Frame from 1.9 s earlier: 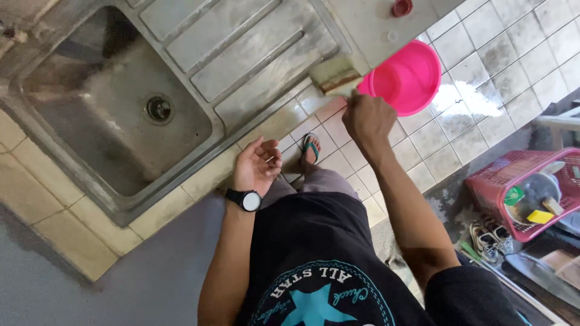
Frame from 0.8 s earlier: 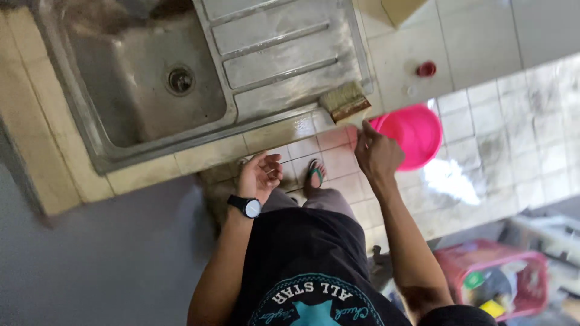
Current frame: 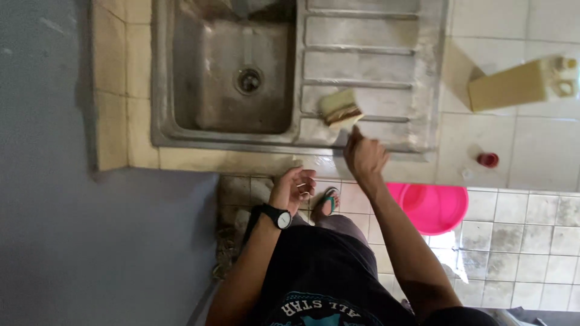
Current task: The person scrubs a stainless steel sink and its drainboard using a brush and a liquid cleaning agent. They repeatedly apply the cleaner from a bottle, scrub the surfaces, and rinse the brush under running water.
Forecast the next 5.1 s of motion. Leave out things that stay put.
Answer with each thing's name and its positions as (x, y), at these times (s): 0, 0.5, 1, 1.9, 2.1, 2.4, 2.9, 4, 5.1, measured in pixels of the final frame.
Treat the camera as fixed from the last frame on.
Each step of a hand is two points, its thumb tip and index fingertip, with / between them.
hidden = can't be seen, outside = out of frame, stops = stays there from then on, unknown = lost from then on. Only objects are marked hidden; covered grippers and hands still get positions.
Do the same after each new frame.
wide paintbrush with cream handle: (343, 114) (332, 4) outside outside outside outside outside outside outside
left hand: (302, 167)/(314, 173) (270, 118)/(282, 126) (238, 103)/(251, 106) (226, 92)/(239, 98) (229, 86)/(242, 92) (241, 49)/(254, 57) outside/(280, 4) outside outside
right hand: (350, 138)/(353, 132) (334, 34)/(339, 30) outside (254, 14)/(254, 10) outside outside outside outside (191, 3)/outside

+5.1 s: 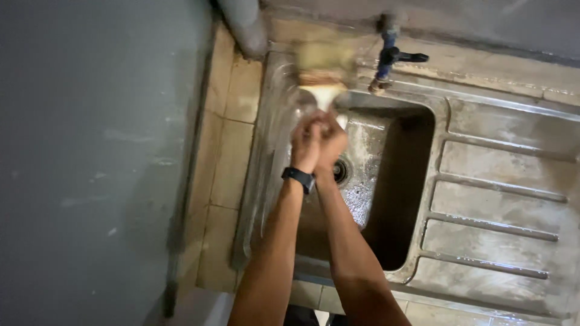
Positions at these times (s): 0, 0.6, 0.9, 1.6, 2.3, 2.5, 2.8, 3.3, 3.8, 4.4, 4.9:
wide paintbrush with cream handle: (323, 80) (303, 61) (282, 68) (383, 122) (519, 310) outside outside outside outside outside outside
left hand: (315, 111)/(321, 107) (302, 109)/(308, 99) (290, 105)/(295, 103) (355, 144)/(360, 138) (443, 288)/(433, 280) (465, 310)/(456, 302) outside/(462, 323) outside/(453, 321) outside outside outside
right hand: (309, 123)/(316, 109) (289, 110)/(295, 110) (286, 110)/(288, 110) (365, 144)/(373, 135) (516, 317)/(522, 313) (552, 324)/outside (563, 298)/outside (579, 306)/outside outside outside outside

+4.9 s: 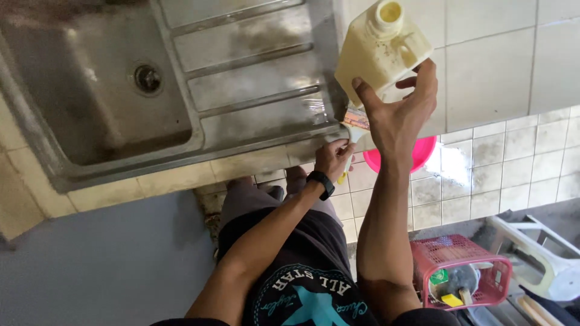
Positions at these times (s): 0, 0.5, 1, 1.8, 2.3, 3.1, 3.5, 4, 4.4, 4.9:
wide paintbrush with cream handle: (356, 120) (360, 117) (314, 67) stops
pale yellow plastic bottle: (381, 56) (385, 63) (330, 56) (80, 18) outside outside outside outside (83, 18) (175, 44)
left hand: (354, 147)/(355, 148) (349, 158)/(352, 130) (339, 163)/(341, 143) (41, 71)/(24, 58) outside (5, 29)/(4, 13) (19, 32)/(23, 13) (14, 36)/(26, 14) outside/(24, 30) outside
right hand: (357, 82)/(403, 54) (360, 85)/(409, 61) (295, 96)/(333, 57) (22, 26)/outside outside outside outside (39, 11)/outside (16, 14)/outside (132, 51)/(147, 19)

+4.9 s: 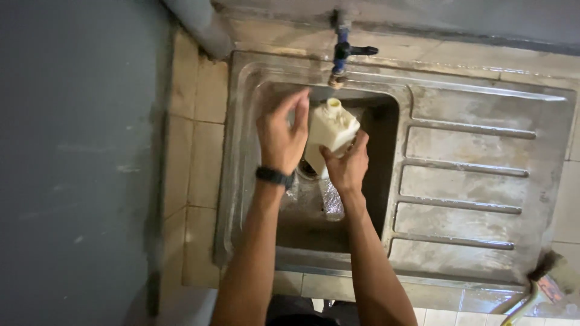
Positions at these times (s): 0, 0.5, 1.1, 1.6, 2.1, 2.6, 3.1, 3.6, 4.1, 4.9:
pale yellow plastic bottle: (330, 136) (346, 122) (340, 125) (340, 127) (341, 128) (341, 128) (343, 149) (325, 164) (310, 167) (275, 147)
black tap handle: (360, 51) (372, 58) (373, 68) (359, 83) (359, 86) (361, 81) (341, 81) stops
left hand: (305, 104)/(309, 94) (345, 79)/(376, 51) (366, 66)/(375, 67) (363, 85)/(367, 89) (362, 94)/(364, 91) (365, 90)/(365, 90) (341, 84)/(325, 67) (272, 221)/(268, 207) (276, 252)/(272, 237) (281, 253)/(278, 240)
right hand: (322, 149)/(352, 133) (329, 140)/(357, 120) (326, 143)/(351, 124) (327, 143)/(353, 124) (326, 142)/(355, 126) (327, 142)/(355, 126) (336, 156)/(371, 149) (327, 167)/(348, 159) (307, 172)/(326, 153) (266, 146)/(289, 128)

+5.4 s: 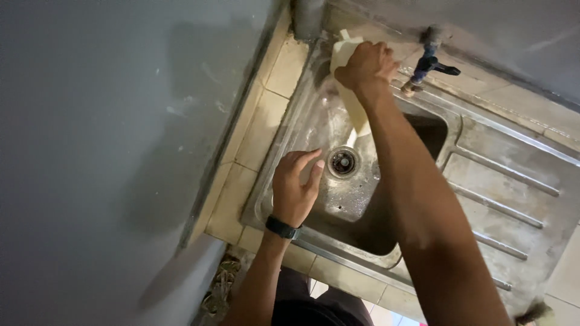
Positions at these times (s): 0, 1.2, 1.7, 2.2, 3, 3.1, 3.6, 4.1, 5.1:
pale yellow plastic bottle: (352, 86) (373, 80) (313, 100) (376, 149) (468, 128) (469, 130) (509, 181) (523, 255) (556, 298)
left hand: (322, 165)/(319, 153) (311, 183)/(309, 172) (305, 190)/(306, 181) (341, 193)/(343, 187) (385, 216)/(385, 209) (386, 218)/(385, 210) (395, 227)/(392, 219) (434, 273)/(437, 267) outside
right hand: (343, 74)/(361, 59) (320, 68)/(337, 62) (312, 82)/(333, 91) (373, 140)/(401, 134) (440, 131)/(448, 126) (441, 129)/(451, 121) (487, 145)/(494, 136) (528, 268)/outside outside

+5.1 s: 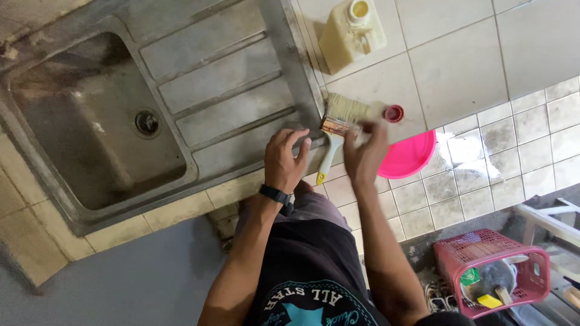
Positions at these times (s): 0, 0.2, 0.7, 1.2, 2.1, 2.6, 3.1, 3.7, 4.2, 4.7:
wide paintbrush with cream handle: (339, 128) (339, 128) (329, 117) (116, 121) outside outside outside outside outside outside
left hand: (307, 140)/(309, 132) (306, 147)/(307, 139) (273, 160)/(274, 151) (136, 164)/(137, 157) (58, 188)/(58, 181) (76, 184)/(78, 176) (74, 185)/(75, 178) (73, 188)/(76, 180) (65, 190)/(67, 182) (70, 193)/(66, 184)
right hand: (351, 130)/(362, 122) (324, 161)/(337, 163) (324, 147)/(336, 148) (173, 139)/(172, 130) (39, 96)/(42, 87) outside (11, 90)/(17, 85) (6, 79)/(13, 74) (49, 79)/(54, 72) (24, 82)/(29, 71)

